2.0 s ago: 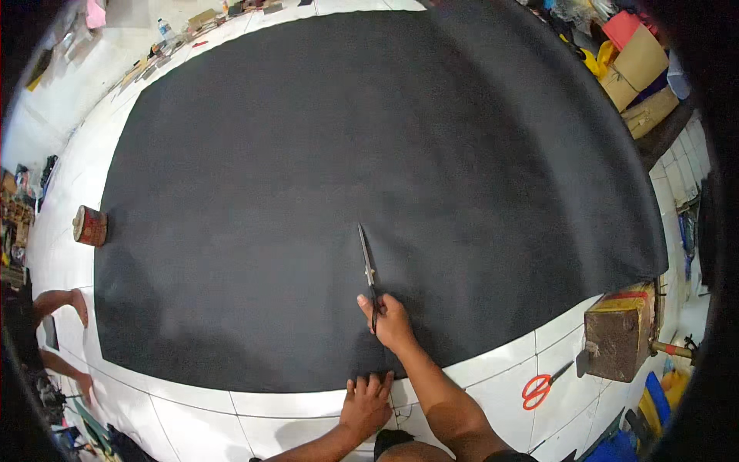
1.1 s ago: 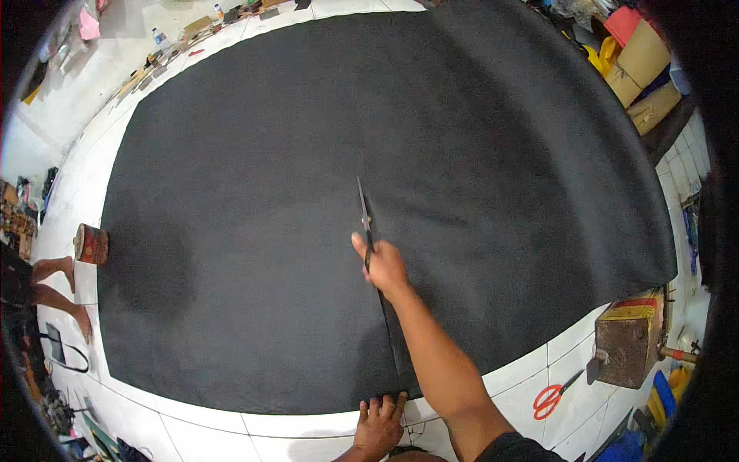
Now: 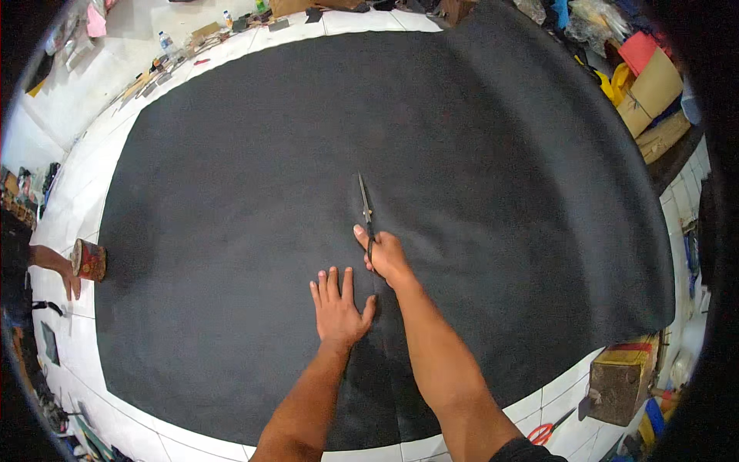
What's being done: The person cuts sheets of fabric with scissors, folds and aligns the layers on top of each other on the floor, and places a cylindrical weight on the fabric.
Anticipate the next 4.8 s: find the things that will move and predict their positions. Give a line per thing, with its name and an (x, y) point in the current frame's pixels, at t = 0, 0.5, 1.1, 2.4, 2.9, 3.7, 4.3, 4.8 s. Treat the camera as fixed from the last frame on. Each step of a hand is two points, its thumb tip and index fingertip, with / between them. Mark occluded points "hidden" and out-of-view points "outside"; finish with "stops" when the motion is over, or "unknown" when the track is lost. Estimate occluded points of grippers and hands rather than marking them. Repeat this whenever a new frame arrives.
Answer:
black-handled scissors: (368, 216) (363, 197) (356, 146) (337, 78) (332, 51) (321, 29) (360, 68) (447, 196)
left hand: (372, 298)/(349, 270) (377, 312)/(351, 280) (382, 324)/(356, 297) (322, 137)/(304, 125) (326, 143)/(308, 131) (327, 149)/(308, 140) (325, 146)/(306, 138) (331, 134)/(312, 123)
right hand: (358, 229)/(370, 251) (360, 235)/(370, 252) (352, 184)/(362, 206) (335, 113)/(345, 127) (331, 81)/(341, 96) (322, 50)/(329, 63) (361, 100)/(373, 103) (434, 221)/(461, 217)

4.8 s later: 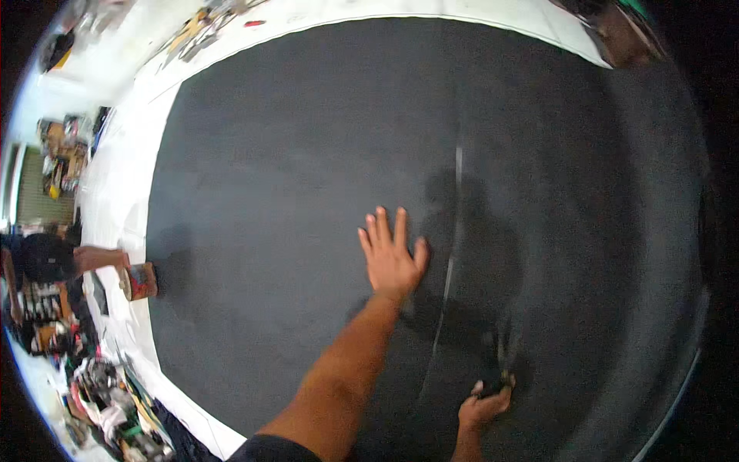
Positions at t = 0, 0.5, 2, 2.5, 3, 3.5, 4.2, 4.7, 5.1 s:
black-handled scissors: (505, 372) (502, 389) hidden outside stops
black fabric sheet on a roll: (560, 248) (560, 248) (560, 248) (560, 248) (576, 374) (648, 393) hidden hidden hidden
left hand: (420, 240)/(398, 211) (361, 402)/(357, 388) outside/(299, 461) outside outside outside unknown
right hand: (482, 379)/(508, 377) (483, 385)/(512, 378) (423, 461)/outside outside/(434, 453) outside/(464, 459) outside unknown

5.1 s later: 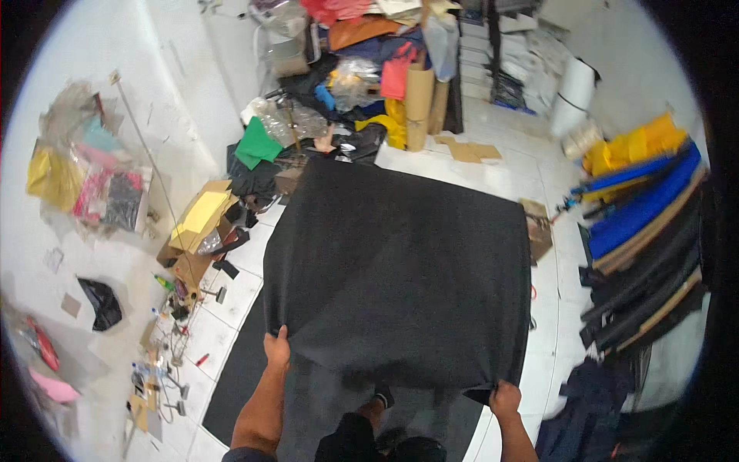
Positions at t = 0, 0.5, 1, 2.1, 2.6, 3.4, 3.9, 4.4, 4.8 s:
black fabric sheet on a roll: (398, 271) (349, 405) outside outside outside (334, 430) (328, 432) (361, 421) (364, 458)
left hand: (283, 330)/(280, 331) (235, 435)/(231, 429) (188, 448)/(191, 440) outside outside (284, 460)/(287, 458) (284, 455)/(287, 457) (278, 456)/(277, 455) (275, 454)/(275, 454)
right hand: (493, 393)/(498, 389) outside outside outside outside outside outside outside outside

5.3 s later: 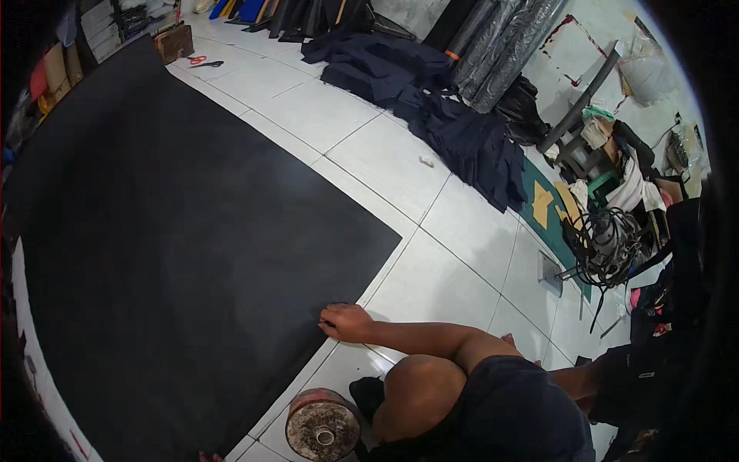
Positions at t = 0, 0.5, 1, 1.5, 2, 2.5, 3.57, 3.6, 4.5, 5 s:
black fabric sheet on a roll: (162, 243) (162, 242) (161, 239) (172, 236) (176, 238) (182, 255) (125, 339) (121, 339) (155, 248) (155, 248)
left hand: (201, 451)/(207, 451) (207, 454)/(214, 459) (208, 457)/outside (208, 458)/outside (208, 458)/outside (208, 458)/outside outside outside (189, 458)/outside (224, 444)/(193, 446)
right hand: (323, 327)/(326, 321) (331, 311)/(332, 306) (385, 235)/(396, 231) (388, 233)/(394, 229) (391, 232)/(394, 229) (394, 232)/(397, 227) (330, 332)/(311, 319) (332, 330)/(314, 317) (335, 335)/(314, 319) (345, 435)/(326, 422)

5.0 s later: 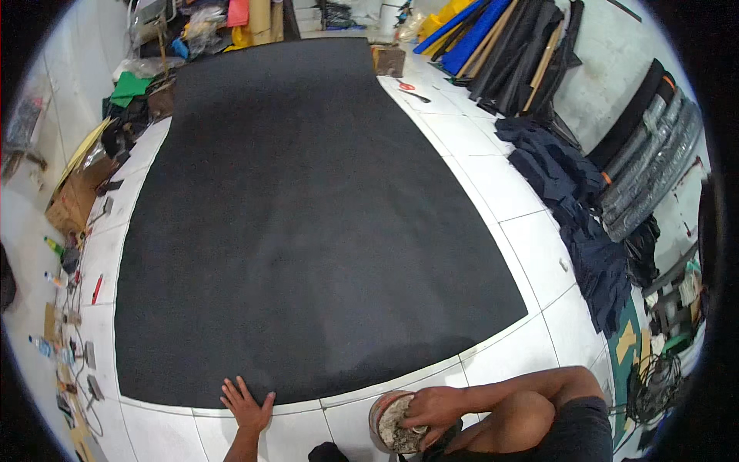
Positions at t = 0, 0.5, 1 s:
rusty red cylindrical weight: (400, 423) (397, 367) (388, 331)
right hand: (418, 437)/(410, 420) (392, 376)/(408, 365) (390, 357)/(391, 334)

